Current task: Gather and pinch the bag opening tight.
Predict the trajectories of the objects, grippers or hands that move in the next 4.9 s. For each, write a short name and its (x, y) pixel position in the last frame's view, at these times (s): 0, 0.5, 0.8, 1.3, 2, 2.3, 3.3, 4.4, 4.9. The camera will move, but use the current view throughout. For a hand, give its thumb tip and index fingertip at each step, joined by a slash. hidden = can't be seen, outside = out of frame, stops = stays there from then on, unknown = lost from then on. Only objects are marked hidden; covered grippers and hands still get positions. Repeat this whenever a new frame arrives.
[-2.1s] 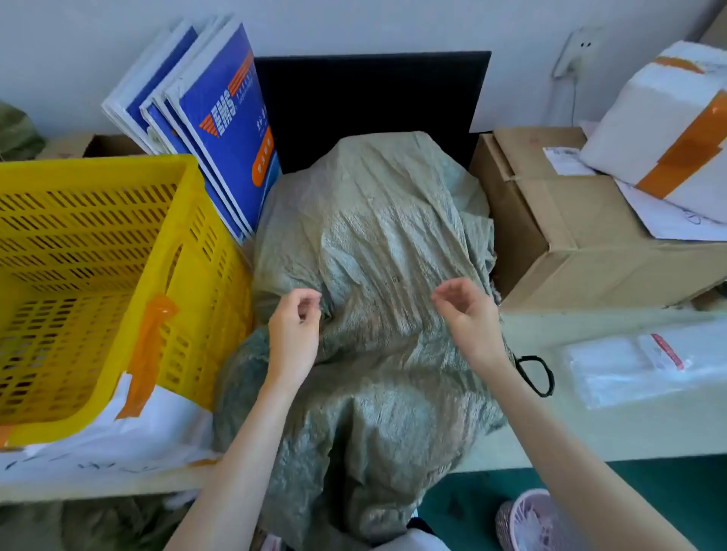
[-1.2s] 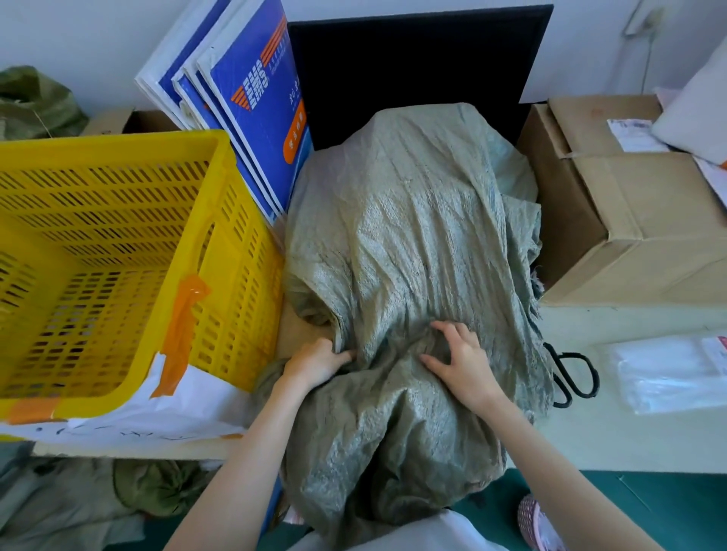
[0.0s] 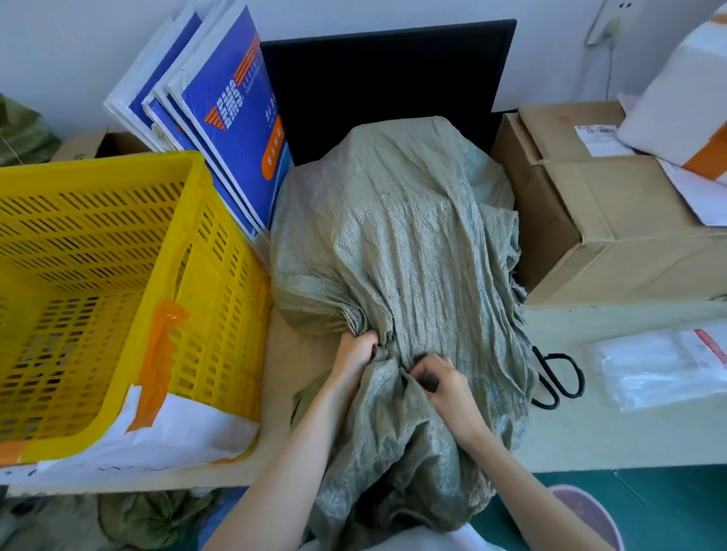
green woven sack: (403, 316) (405, 317) (403, 316) (398, 316) (396, 312) (396, 309) (393, 299) (387, 295) (381, 284)
left hand: (378, 342)/(386, 343) (398, 323)/(391, 329) (392, 319)/(394, 321) (408, 317)/(397, 325) (418, 325)/(402, 325) (404, 314)/(405, 332) (412, 294)/(413, 319) (403, 302)/(391, 294) (390, 288)/(380, 284)
right hand: (402, 384)/(411, 386) (397, 391)/(394, 385) (410, 383)/(411, 376) (466, 336)/(480, 328) (398, 354)/(401, 353) (436, 332)/(438, 322) (408, 295)/(400, 282) (400, 276)/(407, 268) (392, 263)/(401, 255)

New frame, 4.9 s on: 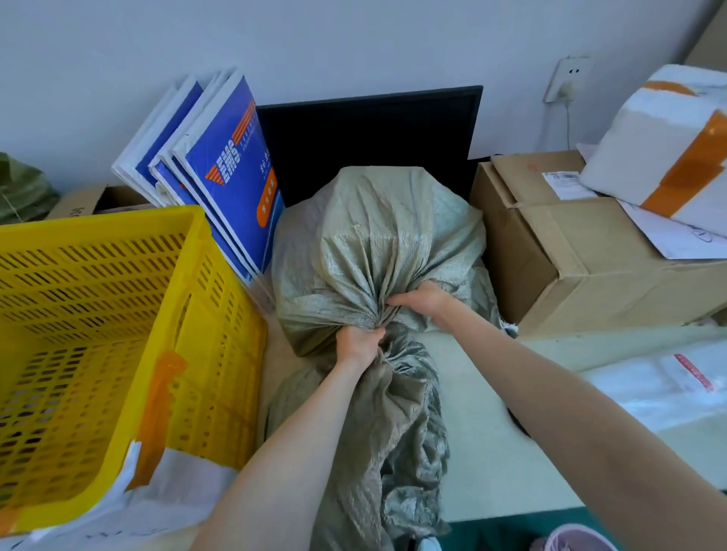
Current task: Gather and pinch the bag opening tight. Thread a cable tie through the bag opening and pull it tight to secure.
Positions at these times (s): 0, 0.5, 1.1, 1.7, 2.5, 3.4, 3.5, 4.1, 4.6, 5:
green woven sack: (375, 324) (375, 335) (375, 334) (377, 334) (378, 334) (377, 337) (377, 339) (379, 337) stops
white cable tie: hidden hidden hidden hidden hidden (601, 382) (595, 365) (542, 281) (486, 281) (468, 251)
left hand: (383, 327)/(373, 323) (389, 346)/(378, 341) (388, 345)/(376, 343) (390, 345)/(380, 339) (391, 344)/(380, 335) (390, 345)/(380, 337) (389, 346)/(380, 336) (392, 348)/(380, 335) (391, 350)/(396, 357) (394, 348)/(398, 357)
right hand: (384, 303)/(393, 294) (489, 336)/(478, 326) (596, 406)/(582, 391) (622, 421)/(606, 419) (614, 424)/(590, 414) (572, 325)/(576, 336) (570, 309)/(573, 323) (581, 207)/(582, 225) (606, 227)/(599, 234) (609, 200)/(600, 205)

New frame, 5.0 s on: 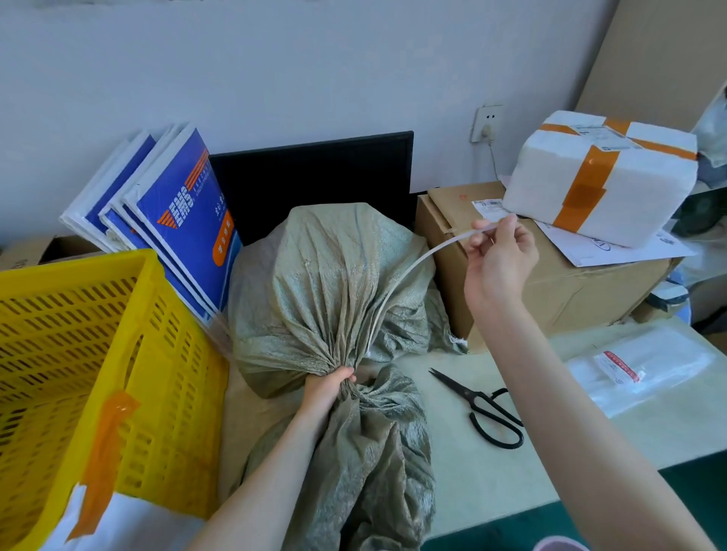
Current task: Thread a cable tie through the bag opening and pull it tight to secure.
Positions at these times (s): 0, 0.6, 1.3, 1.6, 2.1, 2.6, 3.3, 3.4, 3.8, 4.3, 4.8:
white cable tie: (404, 273) (399, 357) (360, 368) (341, 378) (366, 365) (253, 363) (289, 299) (302, 288) (313, 281) (320, 276) (311, 275)
left hand: (352, 371)/(355, 379) (354, 366)/(356, 372) (361, 363)/(357, 377) (358, 365)/(341, 377) (298, 384)/(303, 383) (242, 363)/(238, 354) (293, 301)/(295, 301) (304, 293)/(308, 293) (312, 286)/(321, 291) (318, 284)/(325, 289) (312, 285)/(316, 289)
right hand: (509, 221)/(502, 226) (459, 323)/(454, 325) (401, 359)/(394, 355) (405, 362)/(400, 357) (393, 357)/(392, 353) (398, 326)/(398, 321) (368, 269)/(371, 277) (358, 266)/(363, 272) (348, 288)/(343, 287) (349, 282)/(343, 285) (344, 272)/(335, 276)

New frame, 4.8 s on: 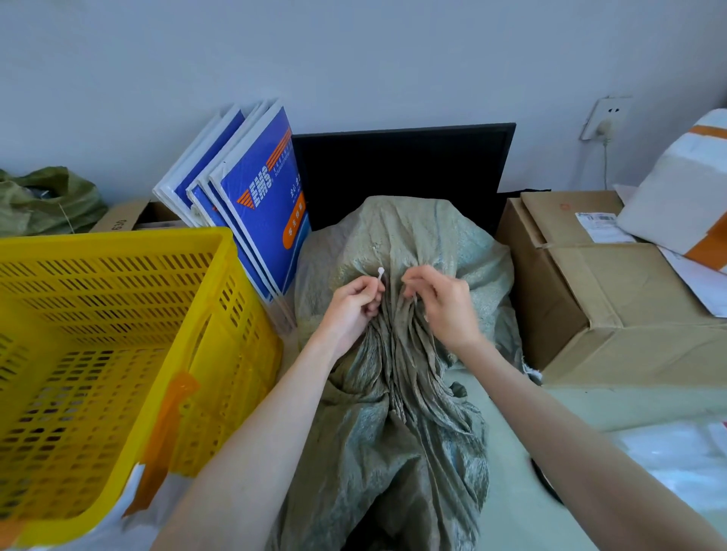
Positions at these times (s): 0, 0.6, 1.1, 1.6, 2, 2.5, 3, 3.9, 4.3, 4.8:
white cable tie: (381, 277) (397, 282) (399, 284) (400, 287) (403, 293) (407, 292) (407, 298) (417, 306) (424, 308) (435, 314)
left hand: (379, 287)/(384, 293) (388, 289)/(391, 300) (392, 290)/(395, 304) (394, 291)/(396, 304) (402, 296)/(402, 309) (392, 303)/(390, 300) (389, 300)/(371, 297) (385, 308)/(363, 307) (385, 311)/(362, 315) (377, 321)/(355, 325)
right hand: (417, 280)/(406, 282) (414, 280)/(422, 280) (414, 280)/(428, 282) (412, 288)/(417, 287) (414, 295)/(416, 286) (414, 296)/(412, 279) (417, 288)/(439, 281) (471, 293)/(489, 282) (488, 286)/(510, 281) (516, 288)/(543, 281)

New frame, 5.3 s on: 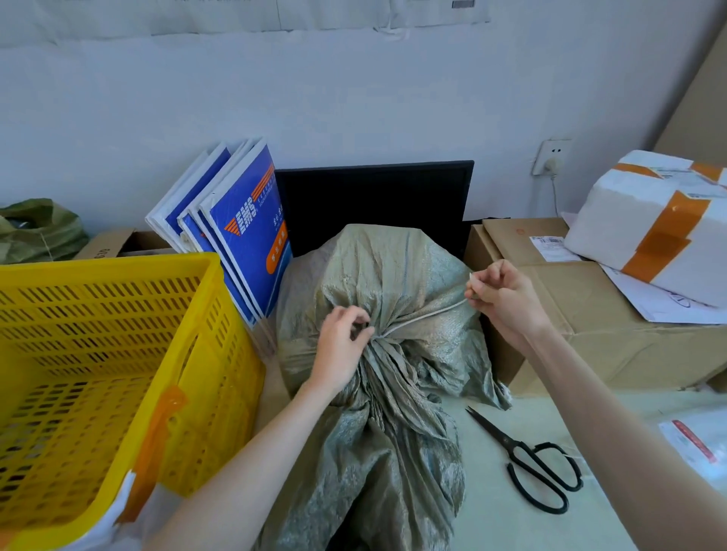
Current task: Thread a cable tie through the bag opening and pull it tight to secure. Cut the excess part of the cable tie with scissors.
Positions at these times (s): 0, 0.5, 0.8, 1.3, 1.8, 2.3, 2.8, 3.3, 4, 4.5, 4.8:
green woven sack: (375, 364) (379, 364) (377, 369) (374, 371) (375, 369) (374, 371) (373, 378) (373, 379) (368, 374) stops
white cable tie: (418, 318) (417, 315) (416, 319) (422, 323) (413, 310) (420, 298) (446, 331) (442, 317) (354, 282) (341, 300) (324, 322)
black scissors: (526, 457) (526, 457) (526, 457) (526, 457) (526, 457) (526, 457) (526, 455) (522, 457) (477, 414) (431, 369) (427, 362)
left hand: (375, 330)/(372, 326) (391, 339)/(388, 333) (383, 345)/(382, 341) (377, 347)/(376, 344) (380, 341)/(380, 338) (383, 343)/(384, 346) (383, 348)/(382, 351) (385, 346)/(380, 349) (371, 311)/(371, 321) (363, 313)/(365, 314) (351, 327)/(356, 332)
right hand: (475, 284)/(497, 282) (461, 277)/(485, 275) (471, 287)/(490, 274) (477, 285)/(504, 277) (463, 272)/(483, 273) (480, 390)/(484, 370) (518, 462)/(536, 452) (511, 461)/(534, 460) (455, 423)/(488, 414) (418, 387)/(450, 370) (416, 382)/(444, 363)

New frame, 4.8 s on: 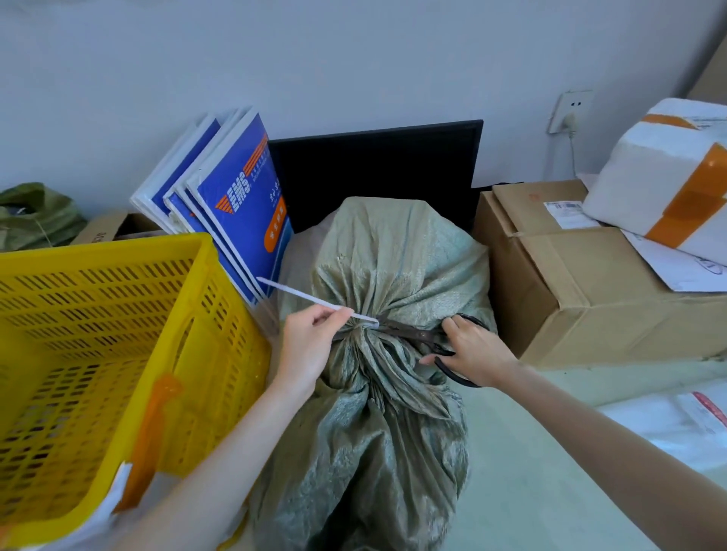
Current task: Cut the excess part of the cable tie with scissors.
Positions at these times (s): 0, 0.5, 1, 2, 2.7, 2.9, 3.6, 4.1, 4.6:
white cable tie: (321, 302) (328, 321) (327, 317) (337, 347) (357, 350) (349, 349) (331, 347) (376, 380) (408, 393)
black scissors: (432, 341) (431, 345) (427, 348) (419, 357) (417, 364) (416, 362) (429, 368) (523, 443) (514, 453)
left hand: (350, 307)/(356, 312) (361, 325)/(368, 324) (363, 321)/(370, 322) (373, 343)/(380, 343) (390, 348)/(397, 349) (383, 347)/(392, 349) (344, 346)/(356, 351) (382, 379)/(385, 399) (416, 395)/(415, 416)
right hand: (421, 360)/(451, 340) (420, 365)/(450, 344) (410, 363)/(442, 350) (405, 362)/(430, 348) (399, 363)/(423, 348) (401, 361)/(428, 351) (411, 365)/(446, 372) (511, 440)/(538, 451) (517, 460)/(530, 450)

